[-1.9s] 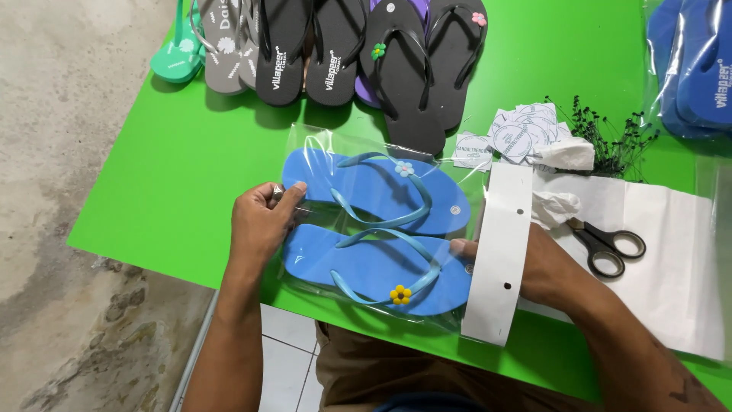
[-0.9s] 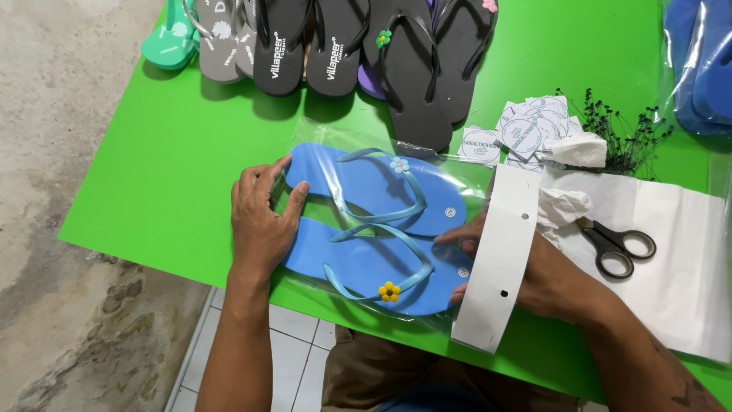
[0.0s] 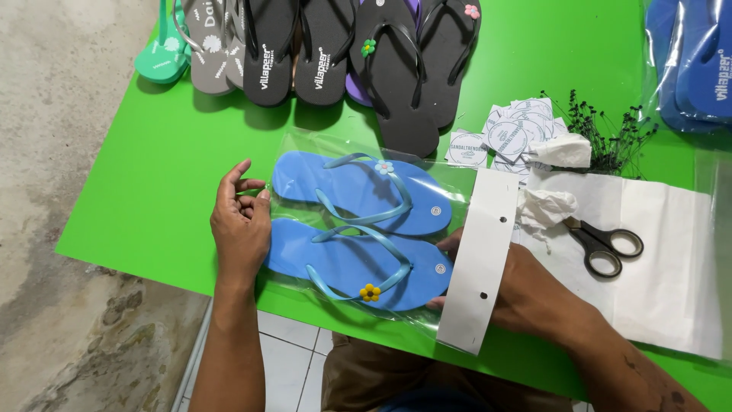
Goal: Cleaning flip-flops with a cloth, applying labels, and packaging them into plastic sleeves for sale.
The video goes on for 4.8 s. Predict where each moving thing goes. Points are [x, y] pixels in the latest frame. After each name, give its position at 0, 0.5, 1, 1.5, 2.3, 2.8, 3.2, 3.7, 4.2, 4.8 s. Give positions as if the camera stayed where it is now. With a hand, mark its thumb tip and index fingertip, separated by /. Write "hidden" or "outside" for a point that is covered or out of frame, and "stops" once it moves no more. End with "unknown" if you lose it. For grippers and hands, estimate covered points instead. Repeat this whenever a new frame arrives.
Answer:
clear plastic sleeve with white header: [384, 238] [382, 242] [378, 239] [371, 236] stops
square paper label with round logo: [467, 149] [467, 149] [467, 149] [467, 149] [479, 145] [551, 163] [557, 267] [558, 267] [501, 258] [437, 245]
left hand: [263, 193]/[248, 163] [318, 224]/[302, 180] [327, 224]/[304, 180] [399, 160]/[380, 130] [496, 144]/[469, 135] [546, 178]/[518, 197] [553, 287]/[520, 287] [512, 334]/[473, 337] [475, 327]/[469, 344] [474, 328]/[472, 345]
right hand: [433, 311]/[439, 252] [433, 311]/[430, 213] [429, 299]/[427, 218] [488, 325]/[492, 281] [501, 347]/[510, 319] [546, 339]/[537, 334] [560, 276]/[564, 261] [569, 272]/[566, 281] [495, 259]/[492, 280] [467, 247]/[462, 261]

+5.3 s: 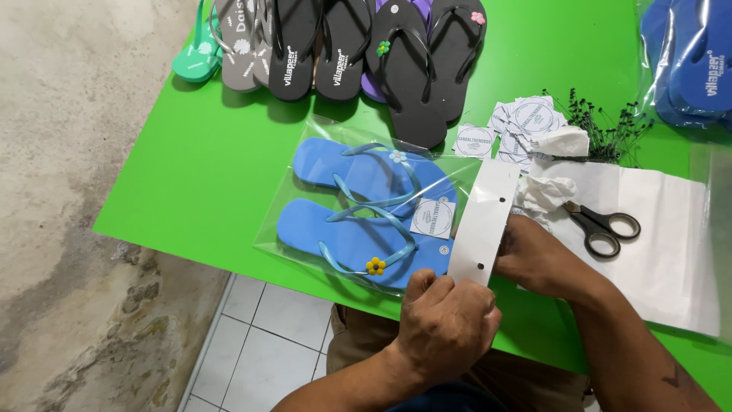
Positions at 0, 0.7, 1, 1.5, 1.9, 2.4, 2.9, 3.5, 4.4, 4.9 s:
clear plastic sleeve with white header: [387, 217] [383, 220] [381, 221] [383, 231] [404, 214] [460, 229] [472, 239] [476, 240] [466, 232] [461, 214]
light blue flip-flop with yellow flower: [364, 241] [364, 241] [364, 241] [364, 241] [381, 246] [489, 259] [510, 267] [514, 267] [509, 252] [508, 233]
light blue flip-flop with white flower: [375, 175] [375, 175] [375, 175] [375, 175] [403, 174] [409, 228] [427, 242] [431, 242] [427, 236] [429, 225]
square paper label with round logo: [432, 217] [432, 217] [432, 217] [432, 217] [449, 194] [471, 163] [479, 170] [483, 170] [474, 160] [465, 146]
left hand: [481, 295]/[480, 309] [511, 299]/[484, 305] [489, 280]/[477, 259] [504, 173]/[492, 137] [487, 119]/[478, 124] [421, 104]/[415, 116] [432, 122]/[439, 136] [431, 122]/[423, 149] [413, 109]/[424, 112] [397, 102]/[407, 115]
right hand: [458, 240]/[454, 234] [488, 241]/[465, 234] [497, 216]/[506, 222] [489, 221]/[509, 205] [523, 194]/[522, 184] [577, 146]/[568, 152] [580, 140]/[577, 152] [587, 140]/[588, 162] [567, 151]/[561, 150] [559, 167]/[557, 175]

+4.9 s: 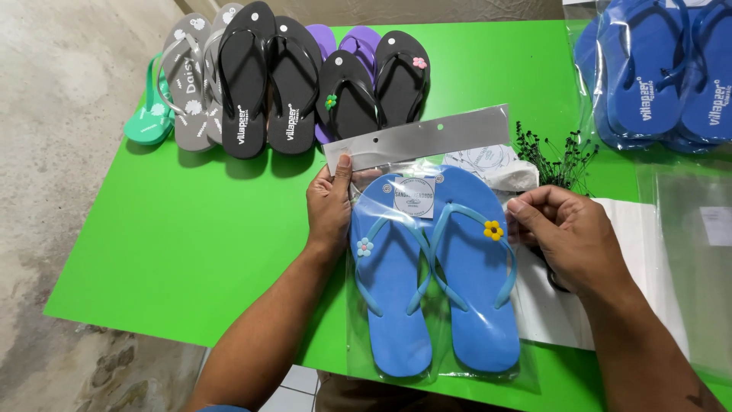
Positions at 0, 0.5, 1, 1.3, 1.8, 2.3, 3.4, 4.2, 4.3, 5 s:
clear plastic sleeve with white header: [429, 252] [456, 283] [470, 270] [473, 271] [465, 260] [441, 280] [383, 183] [399, 187] stops
light blue flip-flop with yellow flower: [476, 269] [494, 312] [502, 305] [505, 304] [490, 295] [477, 305] [433, 172] [446, 174] stops
light blue flip-flop with white flower: [392, 275] [402, 300] [415, 285] [415, 284] [404, 270] [389, 295] [369, 224] [381, 221] stops
square paper label with round logo: [414, 197] [448, 229] [466, 215] [469, 215] [464, 205] [437, 222] [349, 141] stops
left hand: [346, 155]/[360, 164] [376, 166]/[404, 173] [381, 177]/[400, 175] [399, 198]/[402, 204] [383, 178]/[393, 196] [381, 164]/[402, 192] [277, 145]/[312, 144] [283, 145]/[309, 148] [282, 144]/[310, 142] [306, 140]/[302, 132]
right hand: [511, 205]/[511, 213] [546, 173]/[542, 183] [582, 165]/[575, 180] [588, 164]/[580, 184] [584, 163]/[577, 186] [540, 175]/[520, 182] [452, 242]/[436, 223] [475, 218]/[451, 204] [473, 219]/[450, 209] [482, 219]/[453, 208]

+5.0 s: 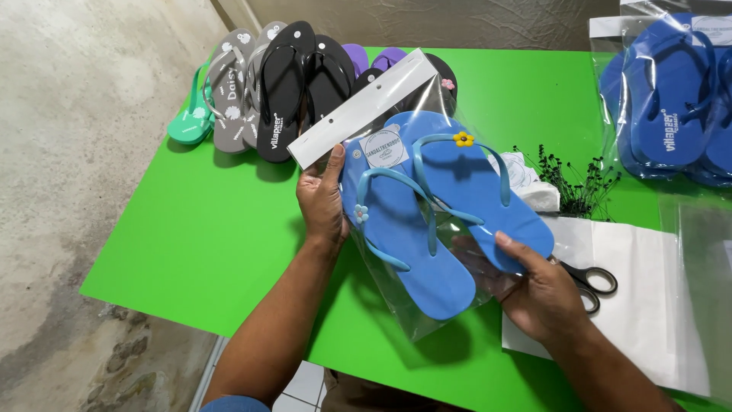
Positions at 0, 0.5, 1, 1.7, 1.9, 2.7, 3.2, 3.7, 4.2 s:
clear plastic sleeve with white header: [424, 195] [401, 199] [557, 157] outside outside [647, 81] stops
light blue flip-flop with yellow flower: [472, 190] [457, 199] [605, 170] outside outside outside stops
light blue flip-flop with white flower: [401, 229] [380, 231] [500, 203] outside outside [680, 88] stops
square paper label with round logo: [383, 149] [375, 148] [501, 112] outside outside hidden hidden hidden hidden
left hand: [339, 149]/[335, 141] [334, 142]/[333, 134] [464, 182]/[447, 131] [713, 117]/[665, 46] [700, 174]/[674, 84] [443, 203]/[454, 189] [471, 229]/[482, 222] [395, 166]/[404, 154] [303, 133]/[265, 125]
right hand: [504, 235]/[474, 223] [508, 256]/[478, 241] [623, 255]/[586, 234] outside outside [636, 188]/[618, 213] [540, 236]/[544, 243] [522, 254]/[524, 257] [524, 254]/[525, 255]

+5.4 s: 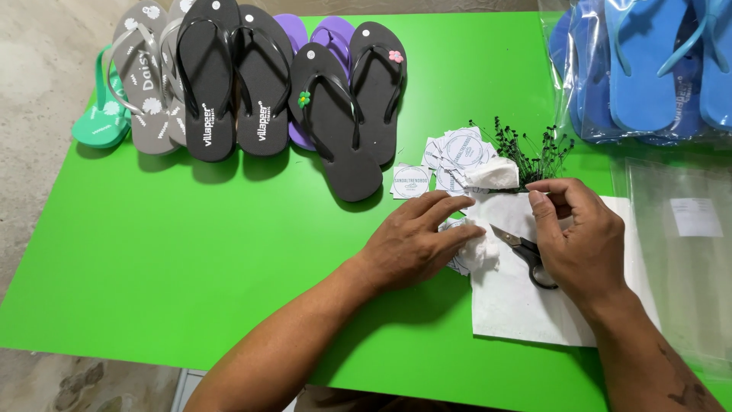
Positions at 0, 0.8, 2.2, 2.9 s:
crumpled white cloth: [471, 245] [446, 196] [493, 206] [521, 226]
left hand: [466, 236]/[478, 227] [403, 203]/[429, 166] [465, 233]/[469, 221] [323, 132]/[304, 136]
right hand: [536, 195]/[534, 192] [523, 195]/[527, 184] [484, 221]/[487, 201] [507, 214]/[497, 225]

